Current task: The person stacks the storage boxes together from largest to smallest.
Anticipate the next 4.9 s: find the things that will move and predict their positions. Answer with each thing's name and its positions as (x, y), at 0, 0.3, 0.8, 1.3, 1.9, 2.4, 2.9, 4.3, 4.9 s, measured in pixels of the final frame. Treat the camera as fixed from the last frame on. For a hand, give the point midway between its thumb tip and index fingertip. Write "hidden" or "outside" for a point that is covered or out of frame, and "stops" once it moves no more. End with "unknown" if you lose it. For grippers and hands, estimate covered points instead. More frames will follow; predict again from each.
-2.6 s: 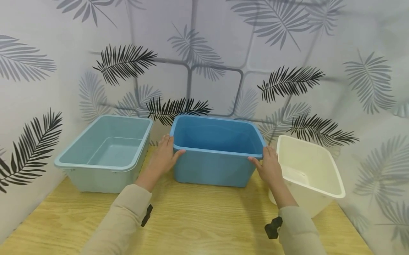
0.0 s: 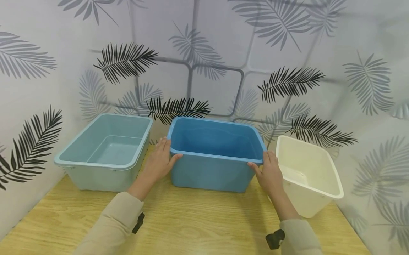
blue plastic storage box: (215, 154) (216, 154) (215, 156) (215, 157) (215, 157) (215, 159) (215, 160) (215, 165) (214, 166)

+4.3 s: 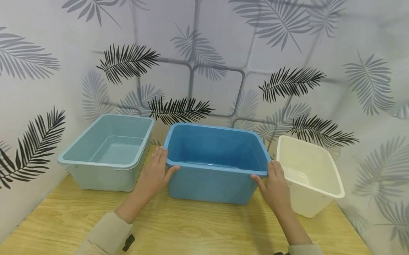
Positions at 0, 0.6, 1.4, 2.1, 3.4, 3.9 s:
blue plastic storage box: (216, 164) (215, 166) (215, 169) (216, 170) (216, 174) (217, 176)
left hand: (177, 156) (176, 157) (174, 160) (173, 163) (173, 167) (173, 170)
right hand: (256, 166) (257, 167) (258, 170) (258, 173) (260, 178) (261, 179)

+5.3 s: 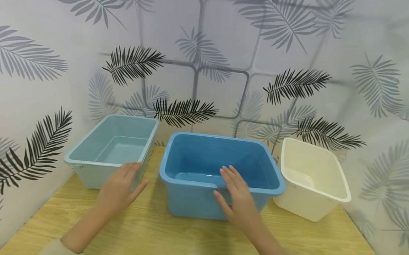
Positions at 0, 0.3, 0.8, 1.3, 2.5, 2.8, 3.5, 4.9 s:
left hand: (150, 169) (141, 168) (129, 165) (128, 165) (132, 169) (128, 171) (117, 175) (119, 179)
right hand: (218, 176) (200, 177) (168, 178) (146, 175) (140, 172) (138, 175) (129, 182) (132, 176)

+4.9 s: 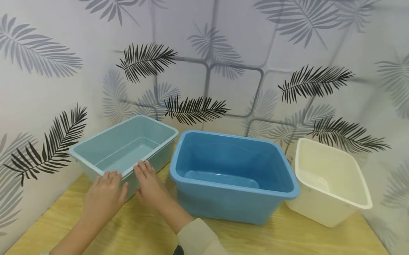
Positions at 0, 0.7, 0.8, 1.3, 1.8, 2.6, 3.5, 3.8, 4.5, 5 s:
pale teal plastic storage box: (125, 154) (125, 157) (125, 157) (125, 157) (123, 158) (122, 160) (120, 163) (119, 166) (118, 168) (114, 167)
left hand: (131, 176) (114, 176) (112, 177) (128, 176) (119, 175) (119, 173) (111, 174) (112, 175) (99, 180) (91, 178)
right hand: (143, 174) (133, 179) (134, 178) (150, 167) (146, 171) (155, 166) (152, 173) (150, 173) (159, 174) (157, 173)

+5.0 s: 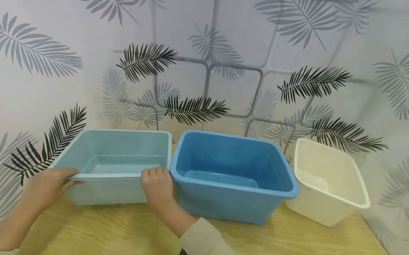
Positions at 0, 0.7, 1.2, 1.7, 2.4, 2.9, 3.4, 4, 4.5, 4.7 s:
pale teal plastic storage box: (114, 166) (107, 158) (108, 139) (109, 121) (140, 114) (165, 117) (185, 120) (217, 123) (235, 128) (239, 131)
left hand: (91, 177) (77, 167) (76, 144) (75, 126) (107, 121) (135, 123) (155, 126) (186, 129) (205, 134) (209, 137)
right hand: (157, 172) (155, 164) (163, 148) (163, 135) (185, 125) (206, 129) (224, 130) (254, 134) (273, 141) (276, 143)

